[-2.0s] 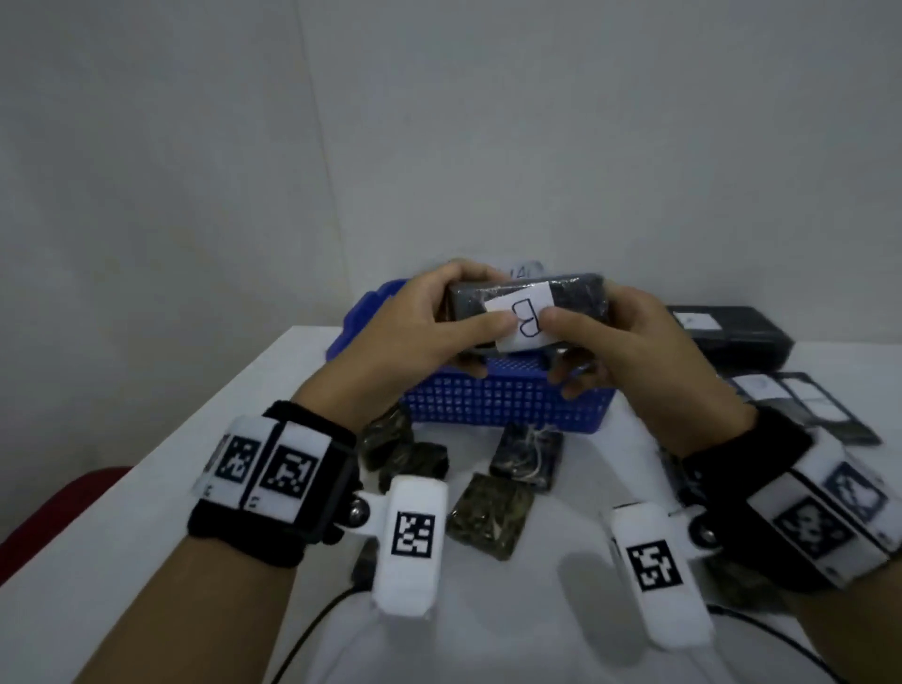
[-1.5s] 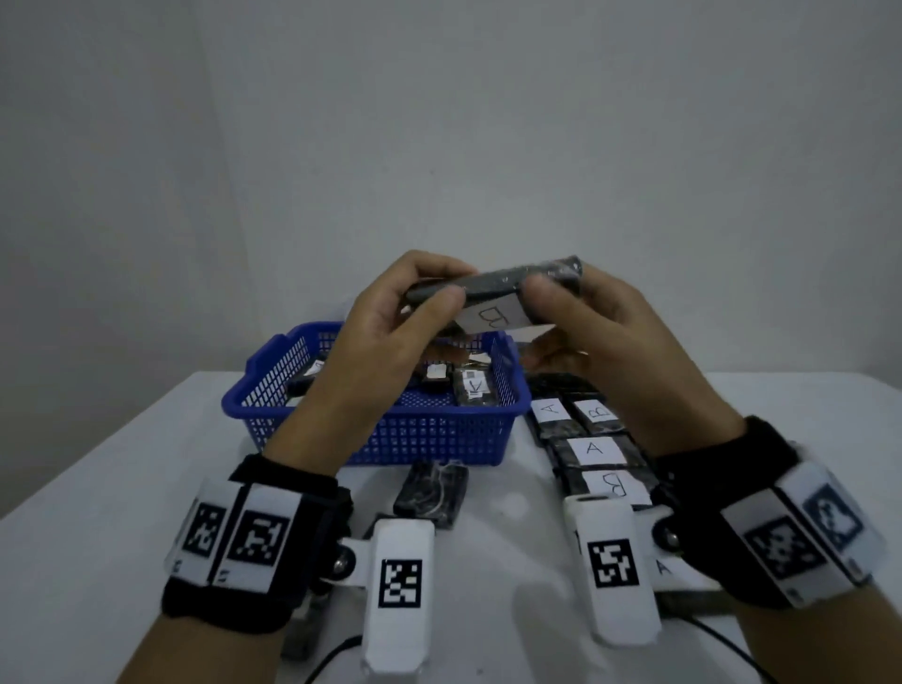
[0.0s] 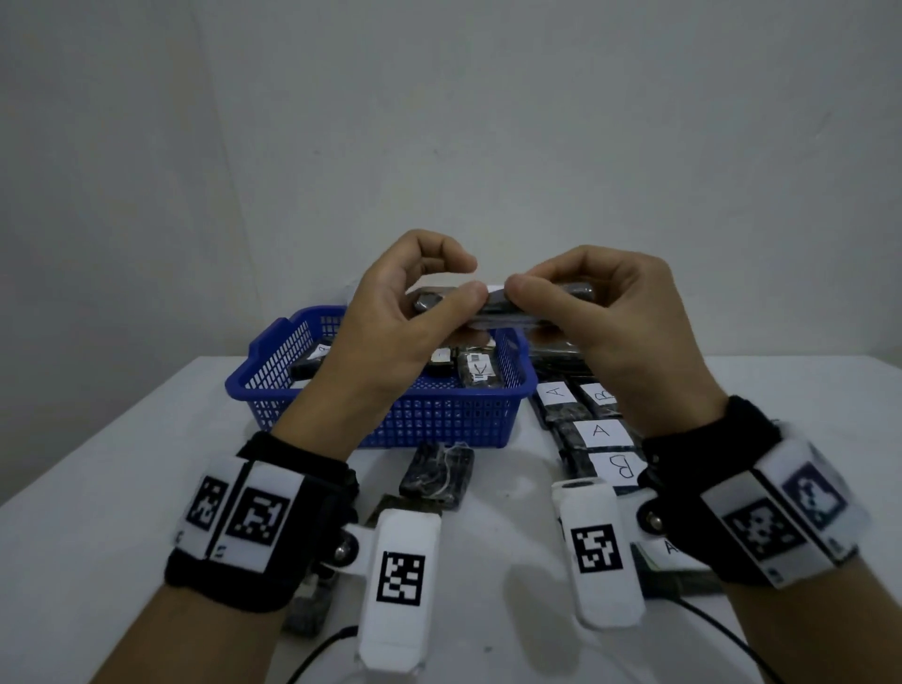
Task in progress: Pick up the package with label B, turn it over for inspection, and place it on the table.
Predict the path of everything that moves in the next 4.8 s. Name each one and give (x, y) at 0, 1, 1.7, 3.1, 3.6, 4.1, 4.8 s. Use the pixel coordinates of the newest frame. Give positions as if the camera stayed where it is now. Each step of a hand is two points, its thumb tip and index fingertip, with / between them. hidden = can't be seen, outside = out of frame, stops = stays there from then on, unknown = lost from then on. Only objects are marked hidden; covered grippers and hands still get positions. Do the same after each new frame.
long dark wrapped package labeled B: (503, 302) (511, 299) (514, 297) (504, 332) (485, 309) (492, 299) (720, 379)
left hand: (478, 288)/(472, 272) (499, 292)/(494, 274) (503, 336)/(494, 299) (496, 296)/(465, 241) (463, 292)/(458, 261) (447, 273)/(463, 258) (656, 365)/(627, 311)
right hand: (516, 281)/(521, 286) (488, 338)/(510, 256) (514, 275)/(499, 278) (519, 352)/(502, 302) (519, 308)/(480, 334) (503, 328)/(502, 296) (716, 411)/(716, 350)

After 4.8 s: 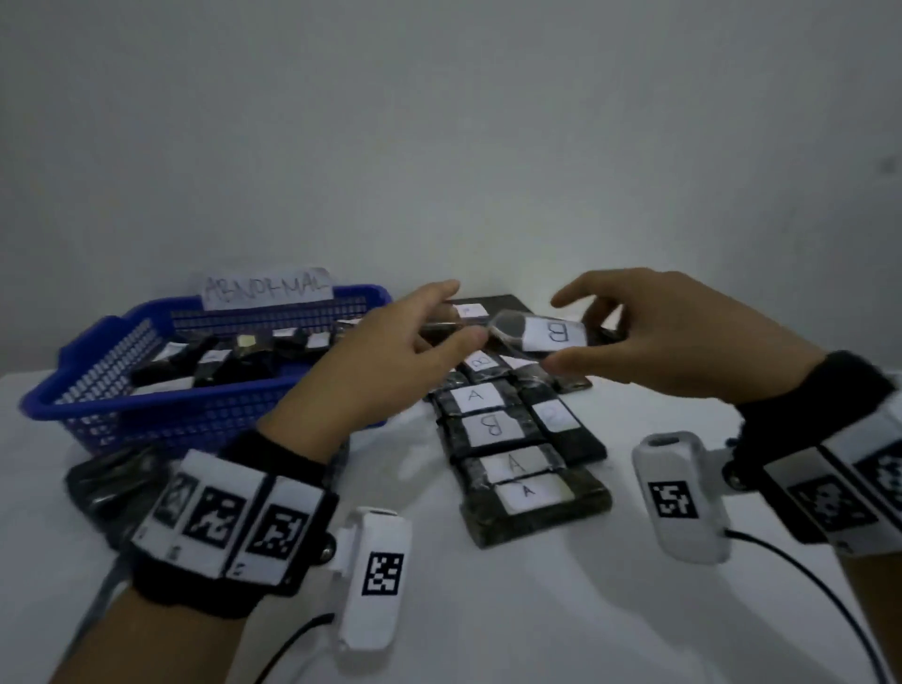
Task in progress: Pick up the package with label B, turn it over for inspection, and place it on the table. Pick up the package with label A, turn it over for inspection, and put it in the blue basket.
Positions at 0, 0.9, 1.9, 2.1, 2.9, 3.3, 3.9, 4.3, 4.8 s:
long dark wrapped package labeled B: (547, 334) (603, 418) hidden hidden hidden hidden hidden hidden hidden
small square package labeled A: (155, 618) (155, 618) (146, 612) (151, 610) (335, 302) (321, 288) (324, 282) (289, 279) (302, 278)
left hand: (490, 326)/(471, 277) (582, 486)/(561, 416) (97, 545)/(76, 550) (68, 646)/(82, 619) (300, 295)/(311, 262) (295, 299)/(305, 263) (274, 284)/(273, 258) (261, 290)/(246, 265) (248, 273)/(275, 250)
right hand: (541, 363)/(546, 308) (587, 415)/(610, 403) (121, 608)/(165, 543) (118, 626)/(161, 550) (348, 220)/(318, 296) (319, 263)/(316, 308) (309, 291)/(313, 258) (285, 272)/(297, 289) (295, 287)/(294, 233)

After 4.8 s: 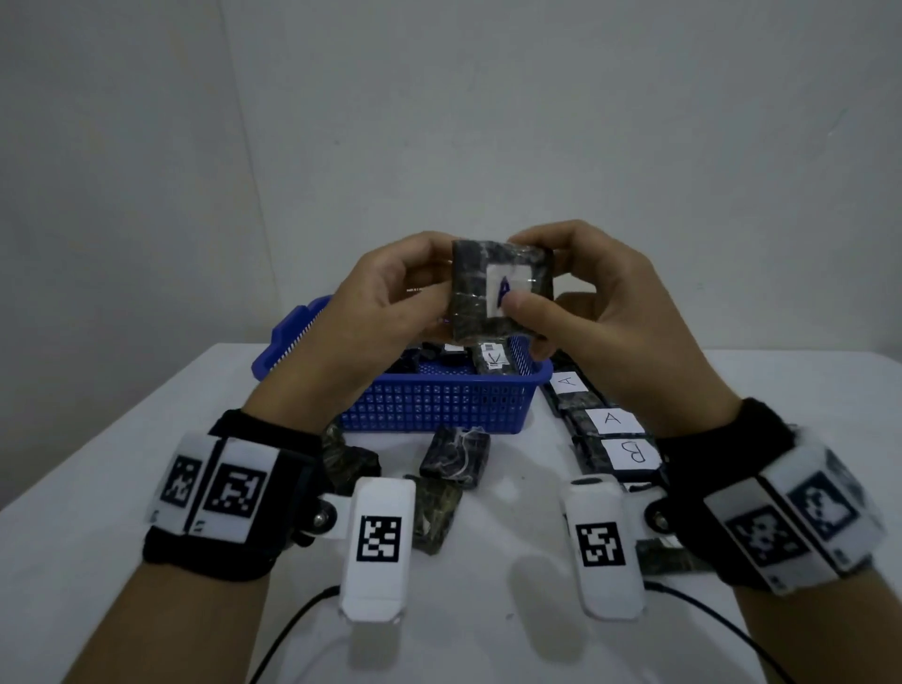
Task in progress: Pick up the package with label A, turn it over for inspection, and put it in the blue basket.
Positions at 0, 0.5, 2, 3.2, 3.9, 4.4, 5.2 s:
small square package labeled A: (502, 289) (510, 273) (488, 291) (486, 297) (441, 283) (379, 351) (425, 368)
left hand: (466, 282)/(488, 264) (480, 292)/(464, 286) (480, 263)/(496, 289) (458, 258)/(479, 254) (372, 262)/(384, 262) (333, 317)/(346, 314) (390, 350)/(390, 345)
right hand: (508, 297)/(510, 251) (488, 317)/(531, 243) (466, 337)/(500, 231) (473, 345)/(477, 289) (442, 318)/(448, 254) (391, 364)/(392, 342) (438, 385)/(447, 369)

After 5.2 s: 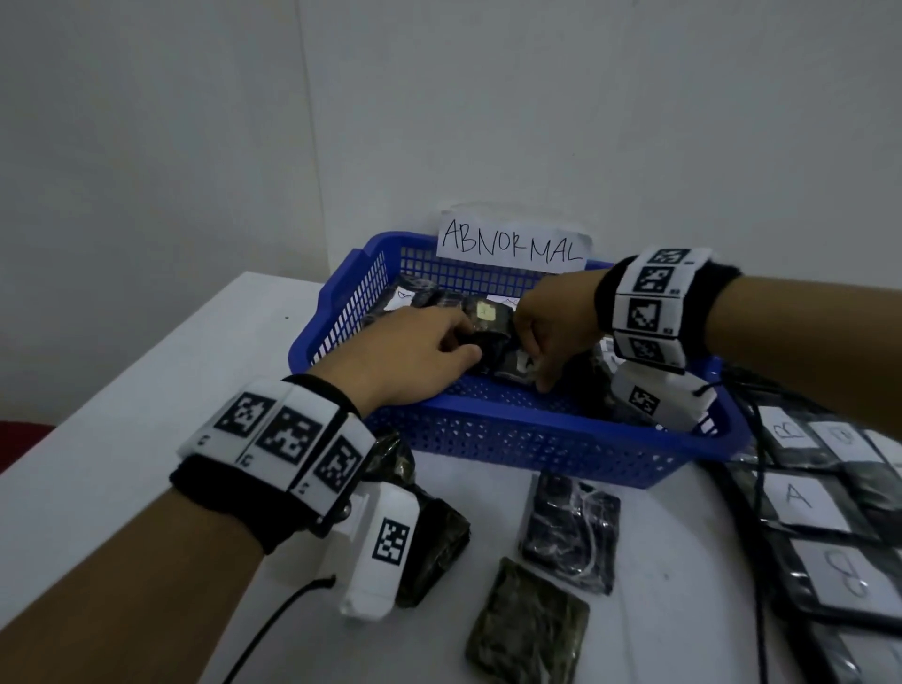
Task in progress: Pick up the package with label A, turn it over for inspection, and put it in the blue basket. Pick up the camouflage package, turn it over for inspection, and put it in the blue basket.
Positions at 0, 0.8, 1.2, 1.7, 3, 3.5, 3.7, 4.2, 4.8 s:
camouflage package with cream label: (433, 543) (433, 543) (403, 543) (548, 428) (786, 388) (797, 386) (768, 366) (779, 365) (848, 375)
left hand: (483, 345)/(478, 329) (424, 302)/(427, 304) (352, 501)/(344, 489) (531, 405)/(528, 384) (804, 422)/(831, 356) (790, 423)/(767, 320) (735, 427)/(757, 350) (759, 478)/(769, 282) (832, 364)/(814, 288)
right hand: (534, 391)/(543, 364) (553, 475)/(543, 428) (376, 607)/(426, 525) (644, 371)/(533, 403) (842, 404)/(846, 380) (858, 421)/outside outside/(829, 337) (871, 389)/(845, 359) (892, 437)/(896, 329)

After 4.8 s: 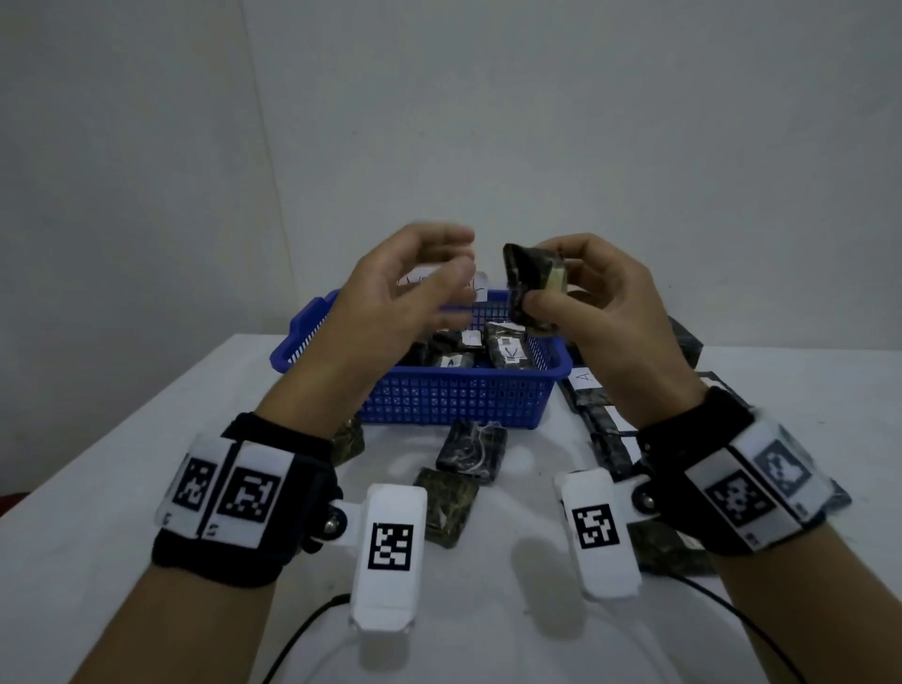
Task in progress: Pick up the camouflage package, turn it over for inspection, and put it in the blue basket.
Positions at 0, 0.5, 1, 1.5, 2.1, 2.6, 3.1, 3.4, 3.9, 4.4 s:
camouflage package with cream label: (534, 288) (524, 311) (512, 305) (483, 308) (473, 344) (486, 315) (471, 284) (463, 289) (372, 288) (330, 350)
left hand: (469, 263)/(477, 243) (506, 341)/(500, 278) (498, 336)/(497, 267) (472, 301)/(471, 278) (448, 300)/(458, 303) (477, 316)/(472, 276) (449, 309)/(442, 266) (447, 311)/(444, 275) (347, 262)/(361, 289) (310, 320)/(316, 306)
right hand: (523, 297)/(530, 259) (526, 290)/(522, 270) (519, 291)/(502, 289) (482, 353)/(485, 262) (491, 321)/(497, 291) (500, 327)/(506, 318) (498, 303)/(511, 278) (487, 306)/(497, 273) (392, 317)/(389, 268) (347, 365)/(342, 348)

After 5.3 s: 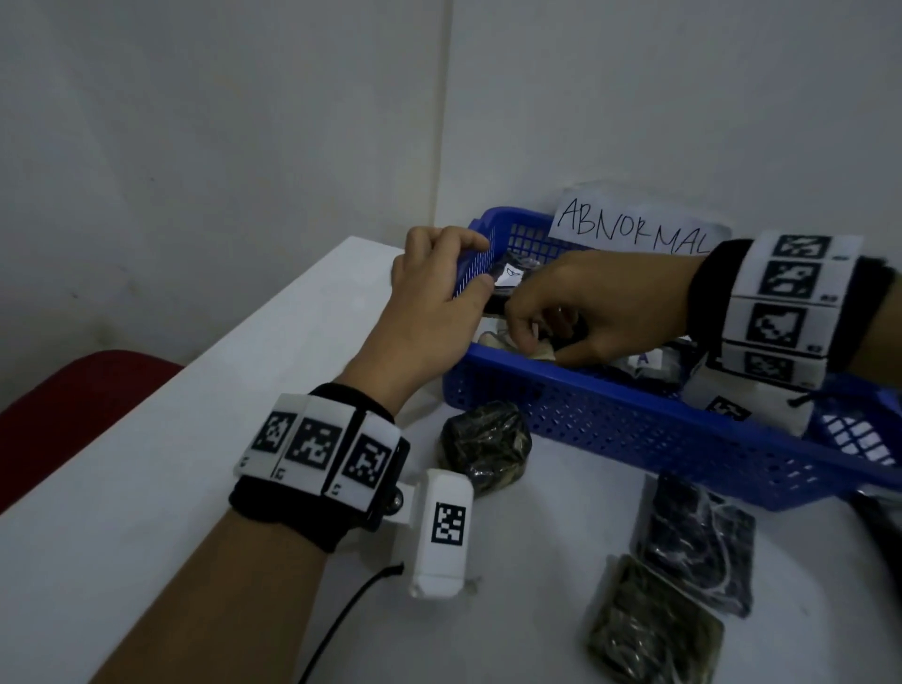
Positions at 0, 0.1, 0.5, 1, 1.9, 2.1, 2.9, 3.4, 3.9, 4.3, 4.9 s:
camouflage package with cream label: (519, 341) (518, 338) (525, 321) hidden hidden hidden hidden hidden hidden hidden hidden
camouflage package with white label: (486, 446) (486, 446) (486, 446) (486, 446) outside outside outside outside outside outside outside
left hand: (485, 271)/(493, 244) (485, 269)/(493, 242) (482, 259)/(492, 240) (465, 359)/(425, 365) outside outside outside outside outside outside outside
right hand: (540, 364)/(532, 355) (521, 372)/(505, 367) (518, 355)/(485, 330) (531, 315)/(542, 304) outside outside outside outside outside outside outside

